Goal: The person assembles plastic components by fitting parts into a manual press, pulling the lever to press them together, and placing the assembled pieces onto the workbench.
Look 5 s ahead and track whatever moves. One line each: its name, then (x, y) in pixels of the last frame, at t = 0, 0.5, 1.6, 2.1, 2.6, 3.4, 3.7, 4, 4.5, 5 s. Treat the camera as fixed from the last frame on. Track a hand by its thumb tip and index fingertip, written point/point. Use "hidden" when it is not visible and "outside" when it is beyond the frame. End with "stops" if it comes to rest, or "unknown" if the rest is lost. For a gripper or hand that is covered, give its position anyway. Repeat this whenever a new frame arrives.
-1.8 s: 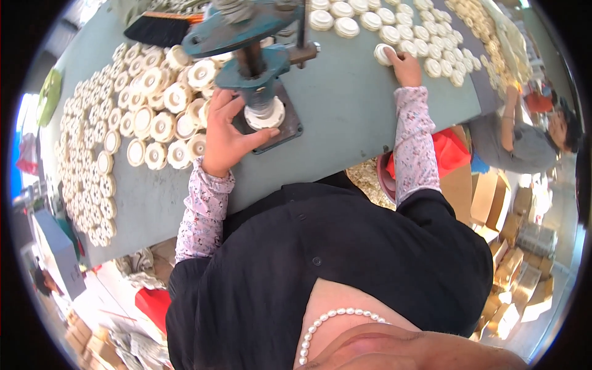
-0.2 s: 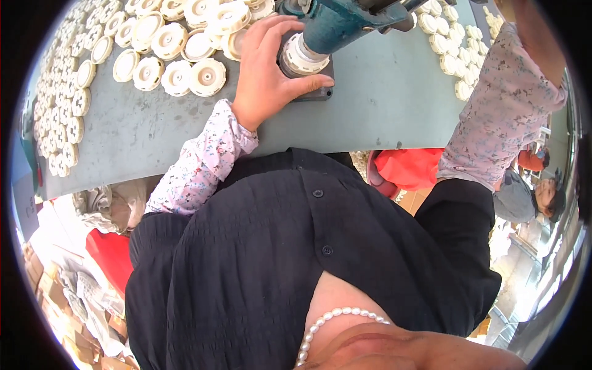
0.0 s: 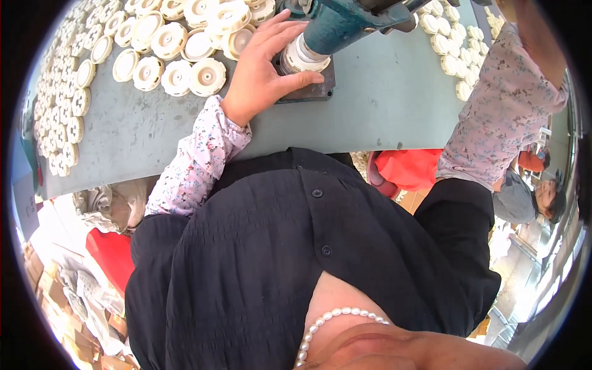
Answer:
metal press lever with red knob: hidden (482, 30) (383, 81) (414, 86) (387, 83) (383, 81) (379, 73) hidden hidden hidden
round cream plastic part: (307, 55) (306, 56) (305, 56) (304, 56) (302, 55) (307, 54) (306, 53) (292, 45) (232, 16) (232, 16)
left hand: (317, 83)/(310, 32) (321, 75)/(299, 34) (317, 75)/(300, 29) (307, 81)/(306, 32) (310, 76)/(301, 31) (307, 81)/(305, 28) (312, 77)/(302, 31) (298, 66)/(287, 21) (323, 78)/(282, 9) (329, 76)/(318, 25)

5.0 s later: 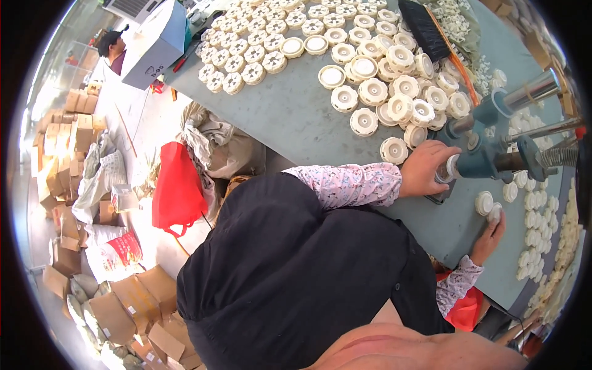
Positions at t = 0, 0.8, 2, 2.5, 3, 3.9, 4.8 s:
metal press lever with red knob: (544, 130) (544, 130) hidden (471, 233) (481, 239) (478, 240) (527, 229)
round cream plastic part: (495, 213) (484, 214) (434, 178) (436, 178) (435, 177) (434, 178) (435, 169)
left hand: (444, 189)/(458, 151) (437, 199)/(446, 164) (425, 195)/(448, 166) (428, 196)/(448, 167) (432, 195)/(442, 160) (427, 197)/(445, 165) (433, 183)/(454, 145)
right hand: (496, 220)/(502, 213) (485, 213)/(492, 210) unknown

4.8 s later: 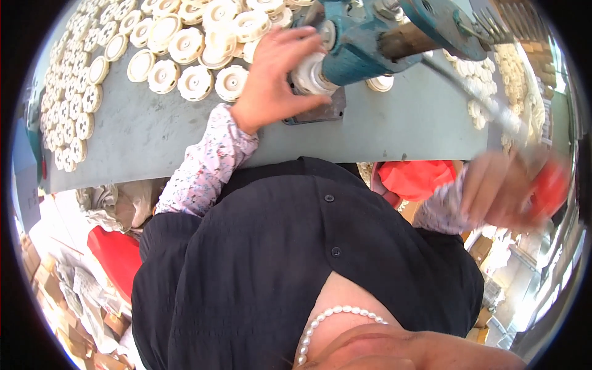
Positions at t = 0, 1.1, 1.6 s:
round cream plastic part: (313, 75) (251, 32) (251, 32)
round cream plastic part: (379, 82) (324, 83) (319, 77)
left hand: (321, 92)/(320, 35) (332, 116)/(322, 55) (318, 100)/(316, 55)
right hand: (525, 208)/(534, 176) (335, 108)/(329, 96) (528, 52)/(525, 33)

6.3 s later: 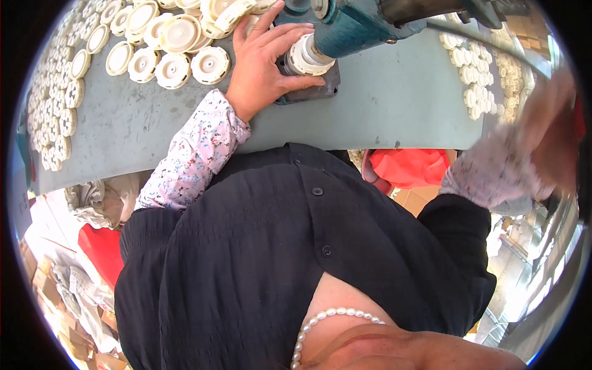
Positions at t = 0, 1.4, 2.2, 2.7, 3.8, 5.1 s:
metal press lever with red knob: hidden hidden (510, 3) (522, 35) (451, 100) hidden
round cream plastic part: (311, 55) (241, 20) stops
round cream plastic part: hidden (389, 54) (317, 53) (315, 52) (315, 55) (261, 7)
left hand: (315, 79)/(313, 30) (320, 87)/(298, 23) (318, 77)/(315, 34) (312, 78)/(318, 34) (313, 76)/(317, 30) (277, 33)/outside

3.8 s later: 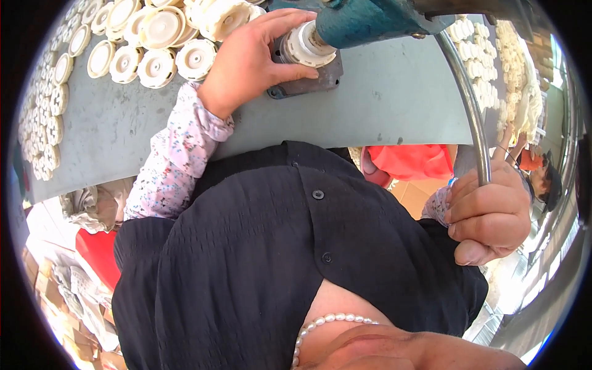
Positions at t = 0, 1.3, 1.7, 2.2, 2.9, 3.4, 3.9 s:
metal press lever with red knob: (470, 106) hidden hidden hidden hidden (471, 80) (467, 72)
round cream plastic part: (311, 45) outside outside stops
round cream plastic part: hidden hidden hidden (339, 64) (312, 33) (310, 39) (308, 39)
left hand: (309, 69)/(312, 18) (267, 22)/outside (291, 73)/(288, 24) (323, 97)/(305, 15) (317, 62)/(306, 12) (308, 66)/(307, 18) (307, 68)/outside
right hand: (446, 269)/(455, 230) (471, 1)/outside outside (359, 77)/(351, 62) unknown

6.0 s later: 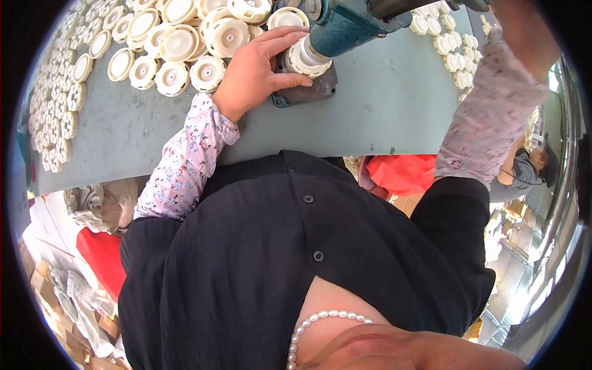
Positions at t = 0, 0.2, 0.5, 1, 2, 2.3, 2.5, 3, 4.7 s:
metal press lever with red knob: hidden (484, 22) (414, 95) (436, 86) (379, 76) (449, 76) (427, 31) outside hidden
round cream plastic part: (309, 57) (310, 59) (310, 59) (308, 58) (309, 59) (301, 58) (265, 11) (272, 31) (272, 31)
round cream plastic part: hidden hidden hidden hidden hidden hidden hidden (385, 54) (325, 75)
left hand: (307, 81)/(309, 37) (307, 82)/(311, 38) (310, 83)/(304, 37) (315, 83)/(307, 35) (306, 94)/(300, 15) (299, 82)/(288, 13) (263, 39)/outside (297, 78)/(298, 42) (317, 98)/(331, 50)

